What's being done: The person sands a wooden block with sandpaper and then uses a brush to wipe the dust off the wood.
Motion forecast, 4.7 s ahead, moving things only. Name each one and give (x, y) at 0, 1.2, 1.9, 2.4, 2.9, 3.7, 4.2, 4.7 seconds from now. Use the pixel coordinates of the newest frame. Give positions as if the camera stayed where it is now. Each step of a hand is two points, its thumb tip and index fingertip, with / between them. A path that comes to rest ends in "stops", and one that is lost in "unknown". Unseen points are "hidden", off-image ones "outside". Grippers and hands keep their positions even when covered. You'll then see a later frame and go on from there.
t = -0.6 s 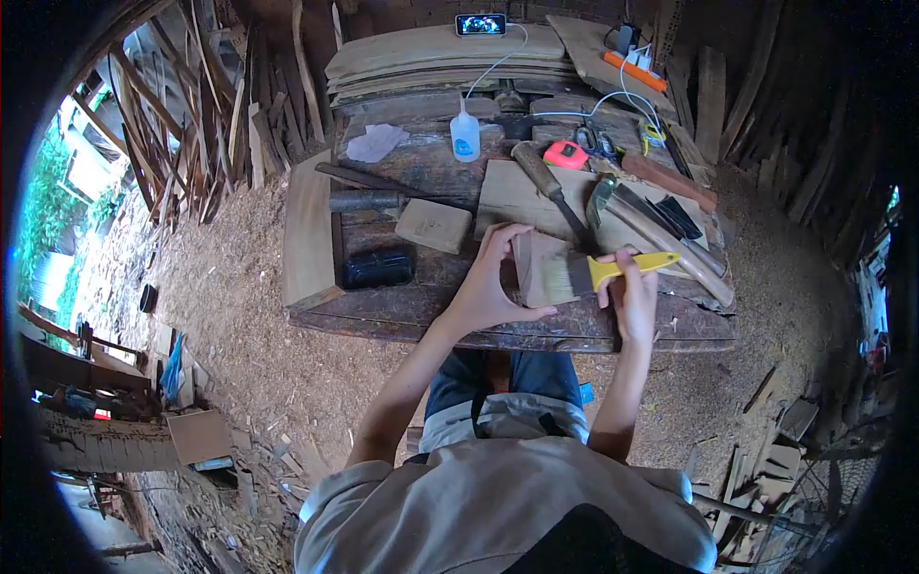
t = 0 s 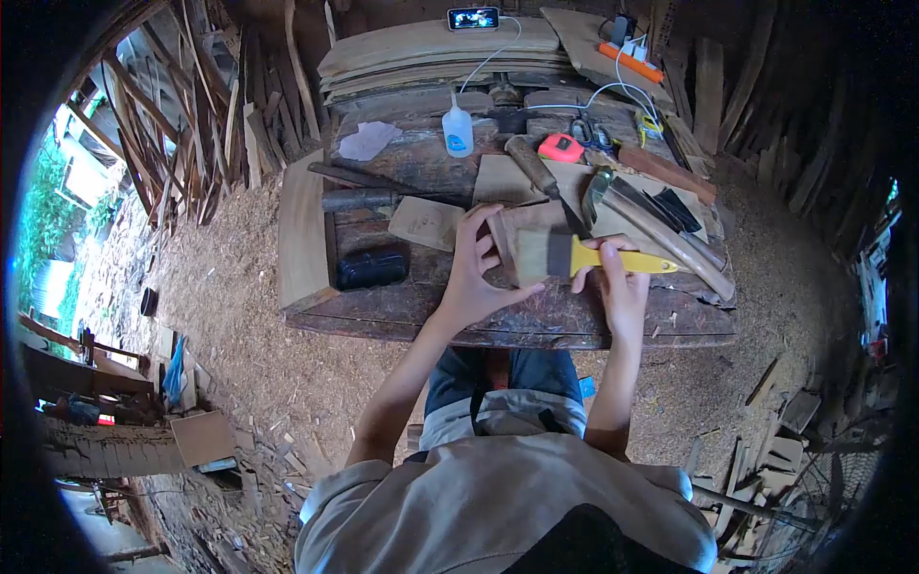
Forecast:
small wooden box-shaped block: (528, 241) (526, 234) (493, 245) (496, 242) (507, 214) (533, 235) (515, 240) (520, 241)
yellow-handled paintbrush: (586, 257) (614, 222) (529, 243) (537, 245) (628, 278) (547, 274) (553, 256) (538, 248)
left hand: (538, 292)/(497, 207) (535, 285)/(484, 204) (531, 265)/(456, 198) (532, 266)/(463, 196) (528, 258)/(476, 192) (537, 280)/(502, 198) (537, 281)/(481, 195) (535, 282)/(471, 192)
right hand: (608, 244)/(590, 246) (632, 227)/(624, 222) (542, 247)/(538, 240) (550, 248)/(548, 238) (639, 270)/(630, 272) (547, 268)/(550, 269) (559, 252)/(558, 252) (544, 236)/(540, 241)

